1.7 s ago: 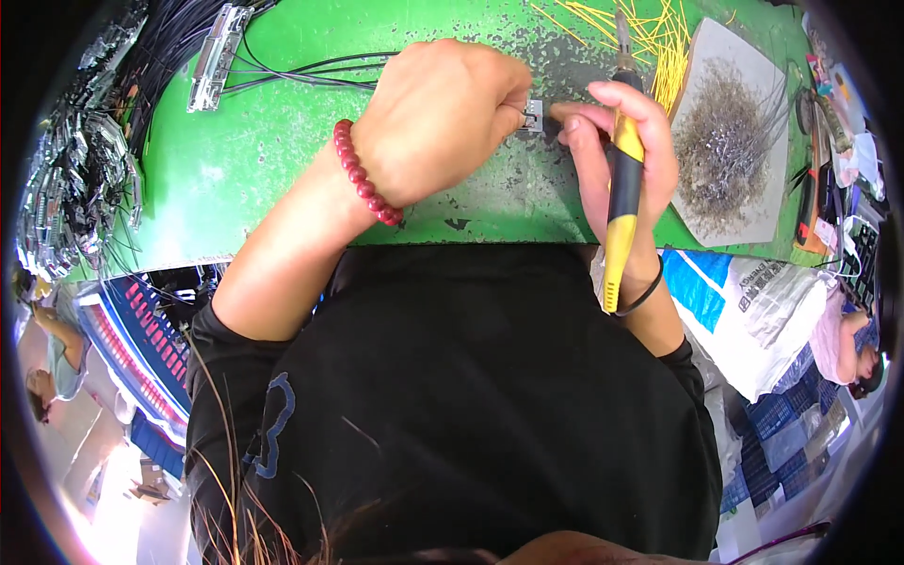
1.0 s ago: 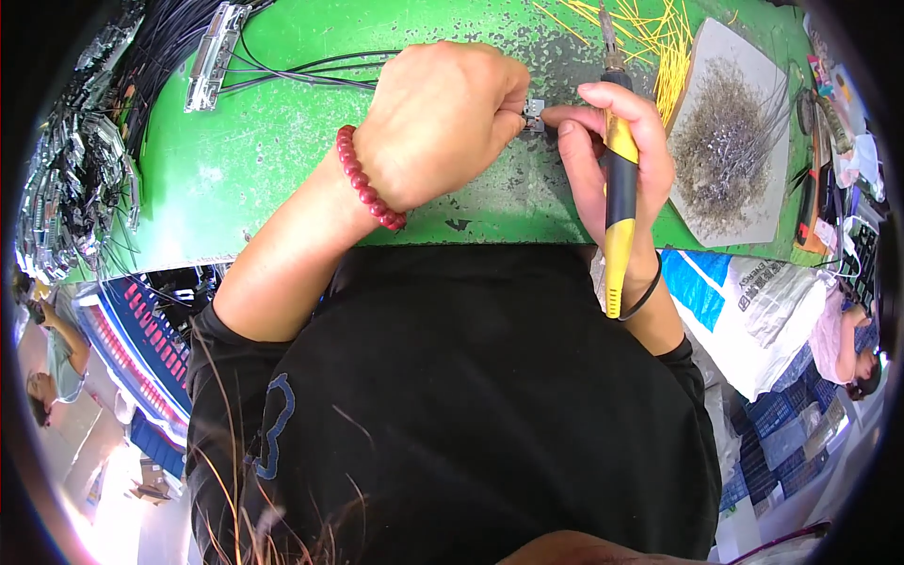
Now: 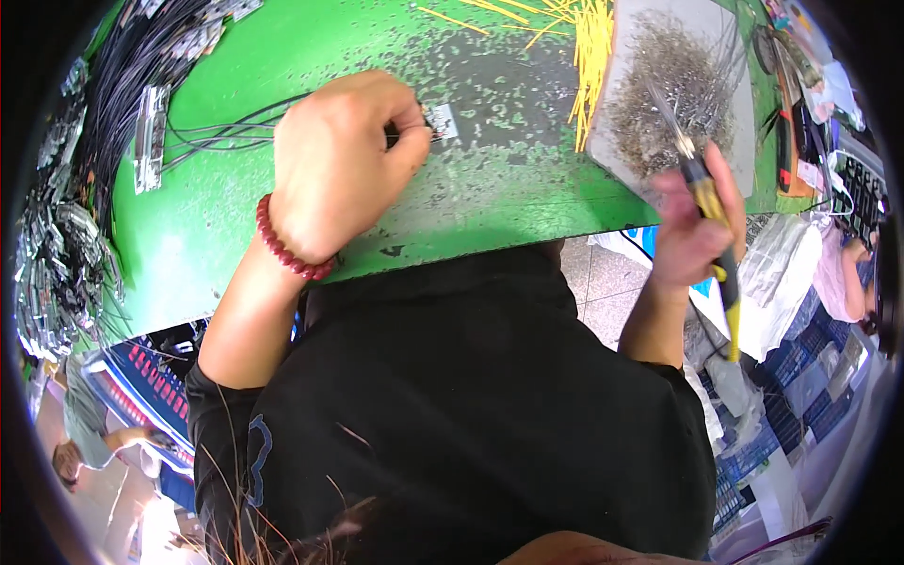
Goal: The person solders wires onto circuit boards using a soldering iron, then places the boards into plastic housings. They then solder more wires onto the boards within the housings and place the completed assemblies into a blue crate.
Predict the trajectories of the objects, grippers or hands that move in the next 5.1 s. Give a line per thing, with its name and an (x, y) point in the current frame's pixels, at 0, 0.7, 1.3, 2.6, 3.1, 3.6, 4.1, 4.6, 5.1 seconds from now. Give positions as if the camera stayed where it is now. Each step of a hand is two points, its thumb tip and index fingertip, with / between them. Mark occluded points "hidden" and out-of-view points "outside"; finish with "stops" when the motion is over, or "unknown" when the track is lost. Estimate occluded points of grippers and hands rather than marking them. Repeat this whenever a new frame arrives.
yellow and black soldering iron: (710, 212) (732, 235) (638, 217) (606, 204) (607, 201) (604, 198) (597, 192) (614, 201) (613, 174)
right hand: (725, 209)/(707, 145) (723, 200)/(729, 192) (629, 204)/(631, 179) (578, 193)/(586, 163) (578, 188)/(585, 162) (571, 184)/(579, 158) (559, 175)/(568, 150) (582, 184)/(593, 155) (558, 143)/(564, 95)

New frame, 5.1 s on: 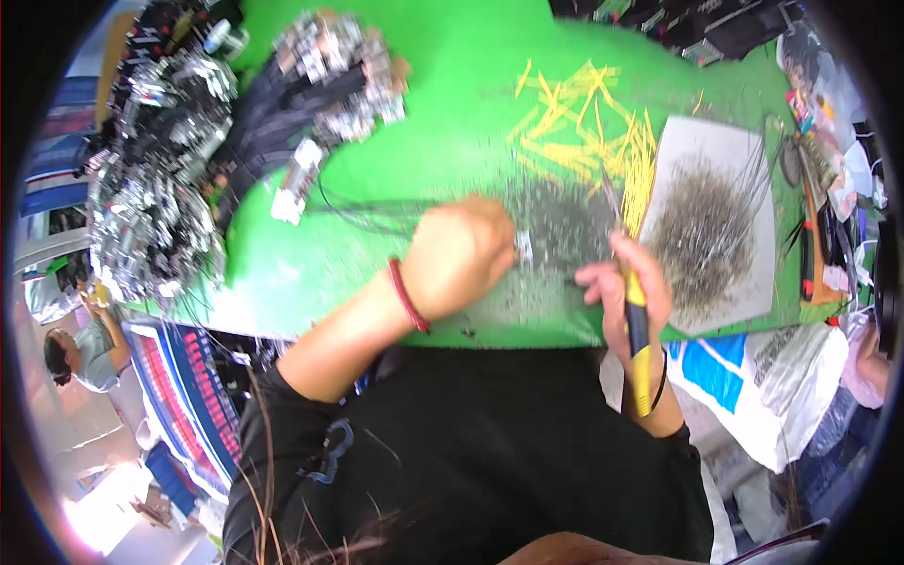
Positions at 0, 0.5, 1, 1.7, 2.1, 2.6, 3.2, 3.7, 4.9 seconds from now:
yellow and black soldering iron: (636, 299) (627, 288) (700, 381) (634, 263) (666, 213) (616, 153) (611, 277) (611, 275) (600, 293)
small circuit board with black wires: (523, 249) (535, 266) stops
black plastic housing: hidden outside (573, 17) (525, 224) (514, 180) (514, 158) (477, 178) stops
left hand: (506, 252)/(495, 249) outside (522, 76)/(547, 54) (475, 148)/(457, 123) (474, 208)/(496, 198) (525, 238)/(528, 229) (524, 250)/(526, 242) (525, 254)/(522, 252) (522, 249)/(517, 250)
right hand: (599, 274)/(608, 238) (599, 263)/(602, 251) (688, 309)/(698, 290) (621, 229)/(639, 235) (643, 167)/(644, 168) (592, 119)/(593, 112) (561, 248)/(581, 233) (564, 257)/(582, 239) (558, 265)/(567, 250)

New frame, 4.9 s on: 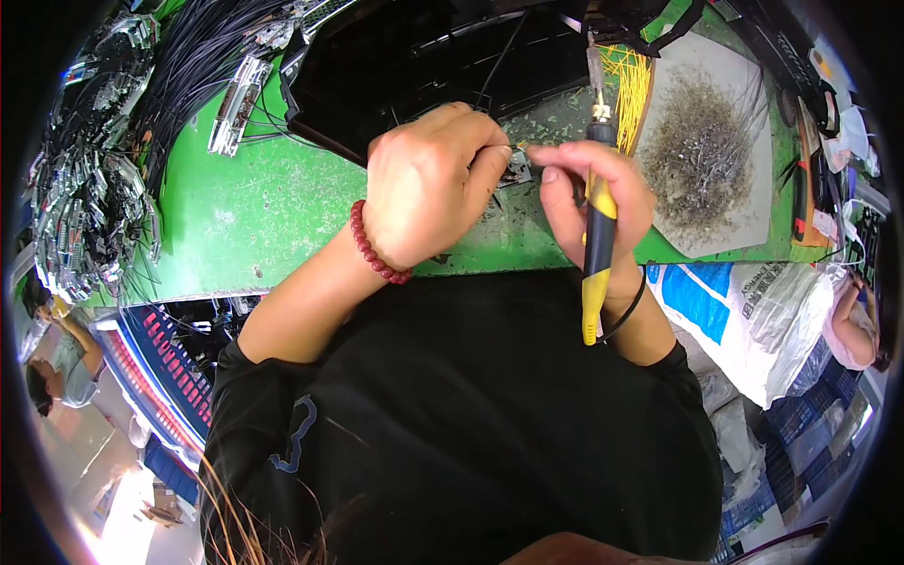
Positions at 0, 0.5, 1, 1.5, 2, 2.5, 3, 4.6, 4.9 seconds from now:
yellow and black soldering iron: (600, 201) (595, 180) (609, 201) (599, 189) (691, 235) (744, 273) (747, 270) (644, 245) (642, 242)
right hand: (546, 168)/(559, 148) (526, 163)/(551, 127) (548, 167)/(570, 142) (540, 161)/(555, 131) (686, 230)/(678, 162) (740, 238)/(743, 229) (742, 235)/(742, 225) (616, 227)/(622, 205) (609, 223)/(617, 202)

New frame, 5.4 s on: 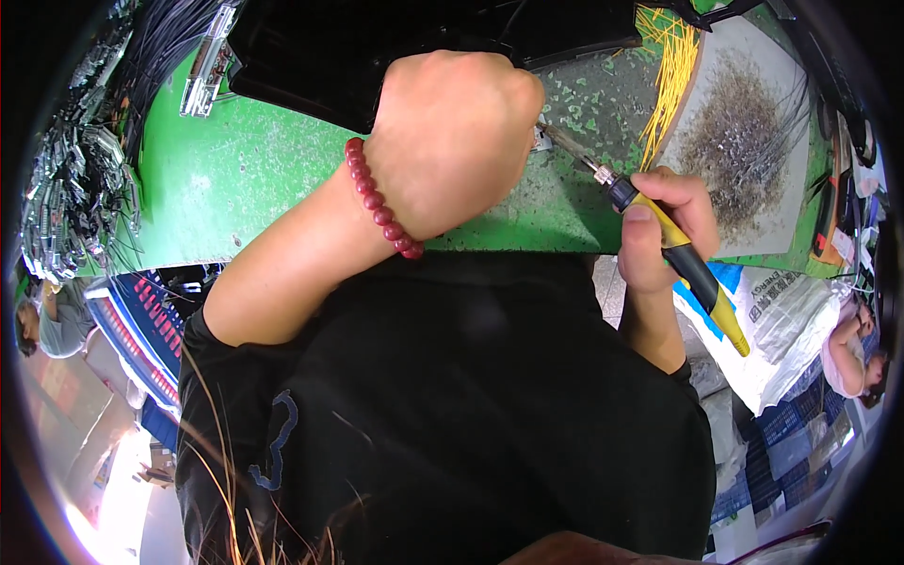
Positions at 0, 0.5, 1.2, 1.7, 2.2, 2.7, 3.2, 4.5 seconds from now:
yellow and black soldering iron: (664, 232) (671, 248) (671, 248) (664, 236) (669, 240) (681, 221) (640, 182) (687, 245)
small circuit board with black wires: (541, 136) (541, 136) (541, 136) (541, 136) (541, 136) (541, 136) (555, 138) (561, 107)
left hand: (508, 111)/(493, 117) (510, 109)/(493, 115) (512, 108)/(495, 113) (512, 109)/(496, 115) (510, 108)/(494, 113) (511, 111)/(497, 115) (526, 141)/(526, 115) (526, 154)/(566, 138)
right hand: (626, 206)/(637, 180) (644, 224)/(653, 199) (643, 223)/(651, 198) (629, 214)/(642, 189) (641, 221)/(652, 192) (644, 208)/(705, 164) (583, 142)/(608, 118) (607, 225)/(660, 189)

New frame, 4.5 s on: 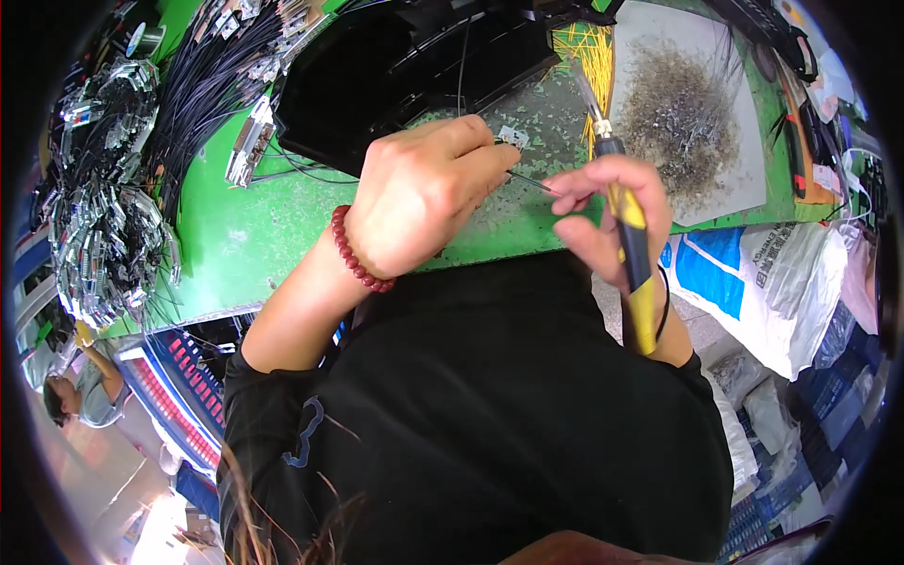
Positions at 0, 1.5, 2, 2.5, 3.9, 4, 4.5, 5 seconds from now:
yellow and black soldering iron: (626, 205) (614, 172) (622, 178) (612, 174) (736, 253) (748, 252) (744, 229) (734, 236)
left hand: (485, 174)/(508, 153) (527, 204)/(529, 202) (528, 207)/(524, 200) (529, 211)/(527, 209) (497, 161)/(504, 155) (499, 162)/(507, 154) (497, 160)/(502, 149) (508, 154)/(507, 149)
right hand: (557, 210)/(586, 168) (562, 207)/(585, 130) (557, 216)/(595, 134) (560, 221)/(587, 126) (731, 229)/(734, 209) (740, 224)/(745, 210) (736, 202)/(738, 193) (726, 221)/(725, 208)

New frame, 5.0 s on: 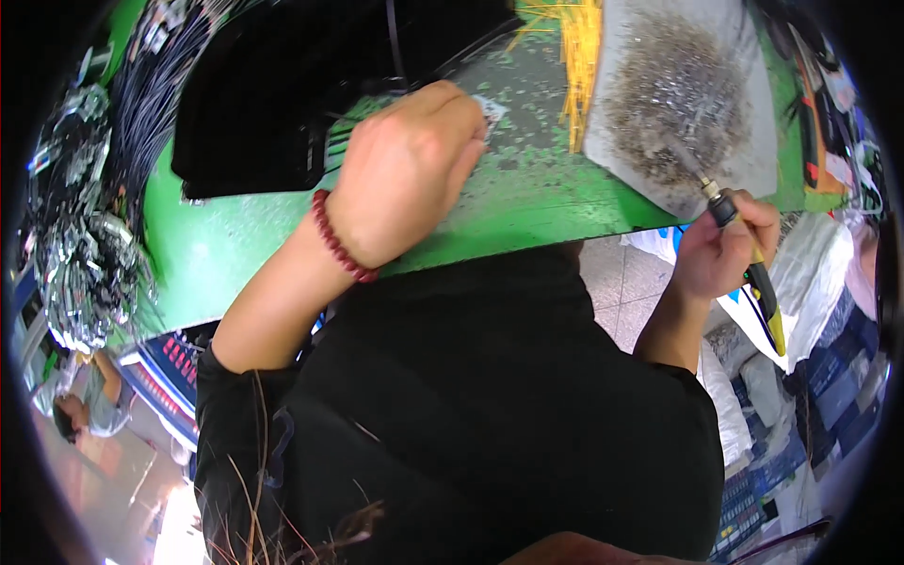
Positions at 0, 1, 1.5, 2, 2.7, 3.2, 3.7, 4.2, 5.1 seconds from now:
yellow and black soldering iron: (742, 240) (623, 231) (615, 228) (621, 228) (621, 228) (632, 239) (622, 216) (577, 227) (777, 207)
small circuit board with black wires: (489, 114) (489, 114) (489, 114) (489, 114) (489, 114) (489, 114) (489, 114) (469, 168) (703, 111)
black plastic housing: (332, 68) (332, 68) (332, 68) (332, 68) (332, 68) (332, 68) (332, 68) (332, 68) (432, 40)
left hand: (469, 140)/(468, 135) (465, 129)/(467, 124) (467, 130)/(467, 123) (474, 127)/(469, 120) (469, 132)/(473, 121) (472, 129)/(473, 119) (467, 127)/(465, 122) (425, 177)/(455, 93) outside
right hand: (733, 222)/(734, 205) (587, 212)/(606, 189) (573, 214)/(593, 186) (583, 216)/(603, 189) (582, 213)/(601, 185) (593, 224)/(615, 195) (573, 185)/(592, 138) (503, 138)/(499, 129) (738, 124)/(817, 143)

